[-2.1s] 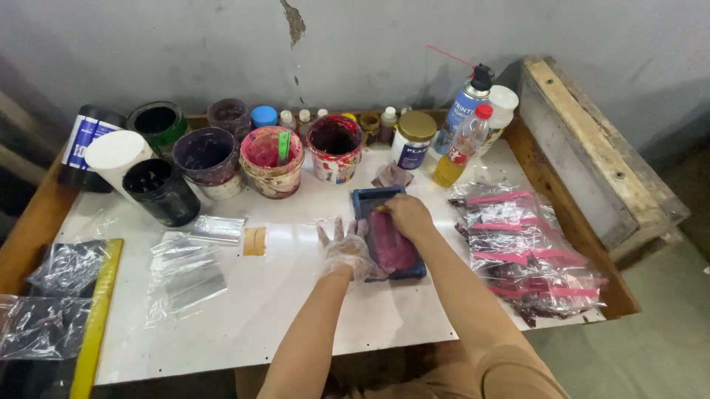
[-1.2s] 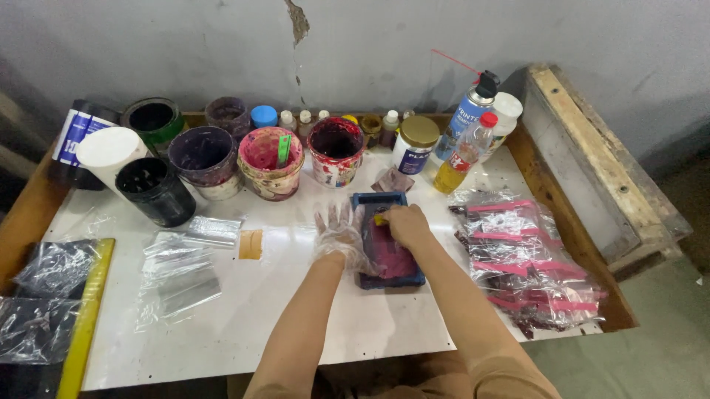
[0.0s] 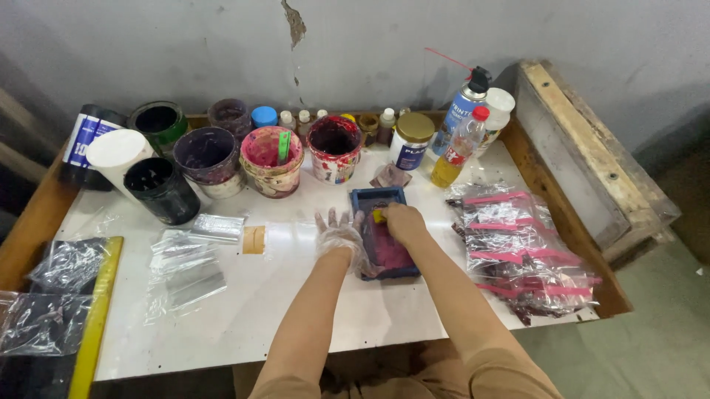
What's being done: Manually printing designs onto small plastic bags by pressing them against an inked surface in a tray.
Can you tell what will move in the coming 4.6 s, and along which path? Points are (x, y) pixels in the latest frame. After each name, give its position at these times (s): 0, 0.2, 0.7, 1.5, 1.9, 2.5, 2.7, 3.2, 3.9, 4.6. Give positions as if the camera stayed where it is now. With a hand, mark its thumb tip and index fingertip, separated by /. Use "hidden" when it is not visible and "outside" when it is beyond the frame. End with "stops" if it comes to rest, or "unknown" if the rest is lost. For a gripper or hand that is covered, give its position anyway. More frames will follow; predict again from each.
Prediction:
small yellow squeegee: (379, 215) (380, 215) (381, 245) (385, 222) (376, 210) (381, 230) (381, 243) (387, 235) (379, 215) (384, 254)
left hand: (367, 235)/(366, 207) (365, 234)/(366, 208) (365, 244)/(366, 210) (365, 263)/(361, 210) (363, 267)/(356, 210) (365, 261)/(360, 213) (365, 261)/(361, 211) (365, 263)/(362, 211) (362, 259)/(363, 210) (367, 255)/(363, 208)
right hand: (391, 215)/(383, 218) (390, 213)/(383, 218) (393, 247)/(388, 254) (396, 222)/(389, 223) (387, 208)/(380, 213) (388, 229)/(384, 238) (394, 243)/(388, 250) (398, 238)/(391, 238) (387, 214)/(378, 221) (399, 254)/(392, 261)

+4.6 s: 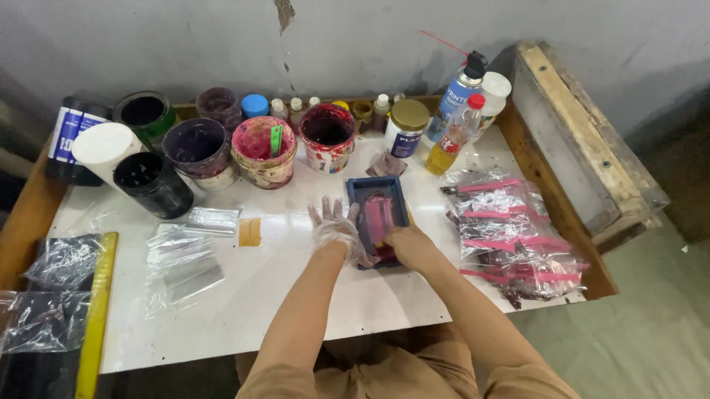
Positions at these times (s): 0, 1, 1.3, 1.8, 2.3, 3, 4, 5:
blue screen-printing frame: (378, 223) (380, 222) (380, 224) (378, 222) (377, 222) (377, 221) (417, 199) (342, 222)
small yellow squeegee: (380, 243) (409, 240) (410, 242) (408, 237) (408, 237) (408, 237) (450, 223) (372, 239)
left hand: (363, 247)/(359, 200) (348, 225)/(346, 233) (363, 215)/(345, 232) (340, 220)/(335, 228) (350, 219)/(319, 216) (333, 212)/(313, 222) (347, 217)/(325, 226) (306, 217)/(311, 230)
right hand: (395, 243)/(388, 249) (415, 238)/(421, 227) (428, 236)/(422, 231) (384, 267)/(386, 259) (381, 268)/(384, 261) (385, 268)/(389, 262) (424, 241)/(423, 234) (357, 265)/(354, 268)

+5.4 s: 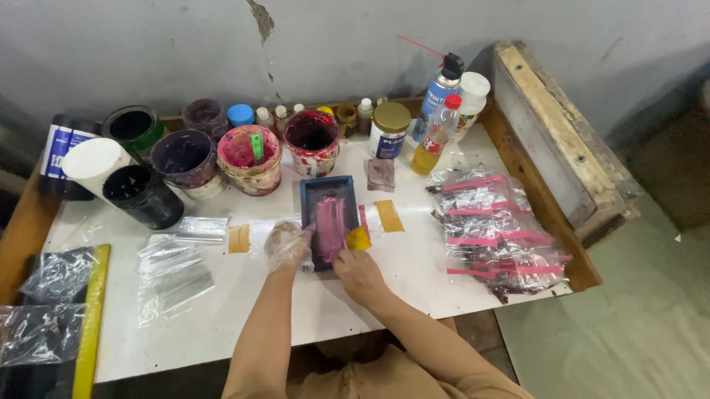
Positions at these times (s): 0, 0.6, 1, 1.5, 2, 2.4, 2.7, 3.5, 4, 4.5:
left hand: (286, 218)/(293, 228) (278, 222)/(291, 227) (300, 230)/(299, 235) (298, 229)/(299, 236) (308, 225)/(303, 240) (309, 226)/(304, 239) (302, 224)/(301, 236) (314, 230)/(305, 234) (330, 270)/(305, 218) (325, 268)/(315, 217)
right hand: (340, 264)/(339, 270) (343, 262)/(342, 268) (341, 264)/(340, 268) (343, 266)/(342, 270) (344, 266)/(343, 271) (346, 267)/(345, 270) (341, 269)/(340, 269) (363, 249)/(363, 241) (361, 238)/(371, 234) (355, 227)/(358, 223)

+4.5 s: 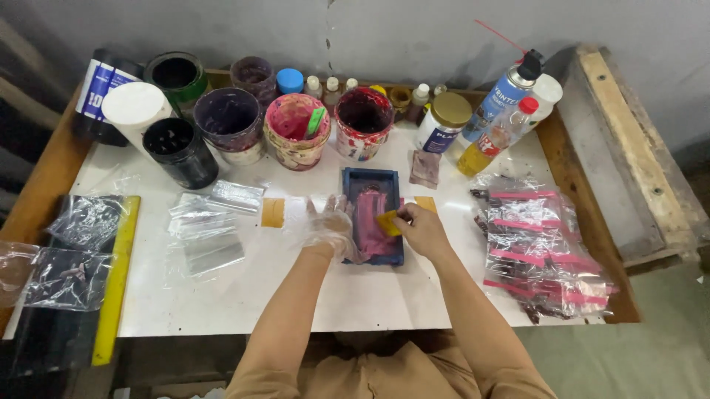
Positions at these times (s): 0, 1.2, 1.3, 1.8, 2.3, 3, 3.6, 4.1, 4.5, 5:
small yellow squeegee: (389, 224) (371, 202) (371, 199) (374, 197) (374, 198) (378, 205) (375, 194) (373, 198) (371, 204) (368, 238)
left hand: (359, 257)/(355, 203) (352, 225)/(358, 201) (351, 228)/(356, 201) (344, 229)/(356, 203) (352, 240)/(353, 202) (357, 242)/(355, 203) (352, 239)/(355, 203) (352, 239)/(356, 204) (354, 242)/(356, 204) (352, 252)/(353, 204)
right hand: (394, 220)/(397, 215) (377, 200)/(378, 199) (378, 201)/(378, 196) (384, 200)/(387, 193) (384, 199)/(386, 193) (384, 202)/(385, 202) (386, 194)/(383, 194) (379, 200)/(383, 205) (381, 207)/(376, 208) (379, 243)/(375, 245)

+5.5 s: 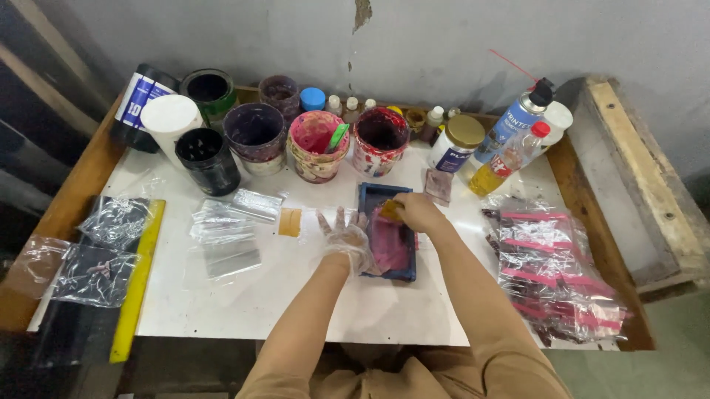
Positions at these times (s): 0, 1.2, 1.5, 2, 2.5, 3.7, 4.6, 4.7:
small yellow squeegee: (390, 211) (382, 219) (381, 247) (399, 226) (395, 232) (394, 253) (407, 248) (408, 248)
left hand: (370, 263)/(366, 212) (371, 258)/(369, 212) (372, 260)/(367, 212) (369, 262)/(366, 212) (369, 264)/(366, 212) (374, 270)/(366, 213) (355, 223)/(345, 227) (360, 219)/(348, 231)
right hand: (398, 209)/(394, 203) (393, 223)/(387, 226) (391, 252)/(388, 257) (403, 224)/(401, 218) (401, 236)/(399, 232) (399, 252)/(392, 249) (411, 248)/(417, 228) (410, 248)/(418, 231)

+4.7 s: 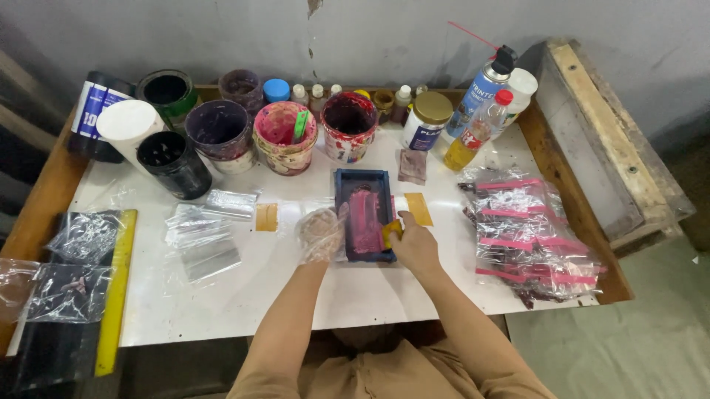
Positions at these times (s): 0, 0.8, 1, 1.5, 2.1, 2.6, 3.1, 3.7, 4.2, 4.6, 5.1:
blue screen-printing frame: (365, 215) (364, 215) (364, 214) (364, 216) (365, 213) (365, 211) (360, 215) (319, 217) (329, 215) stops
left hand: (343, 211)/(333, 223) (330, 208)/(334, 222) (328, 206)/(335, 221) (348, 217)/(337, 225) (340, 209)/(334, 218) (339, 210)/(334, 223) (342, 211)/(332, 223) (298, 225)/(289, 231) (305, 220)/(300, 226) (312, 219)/(299, 219) (304, 208)/(294, 216)
right hand: (394, 233)/(400, 216) (421, 225)/(407, 220) stops

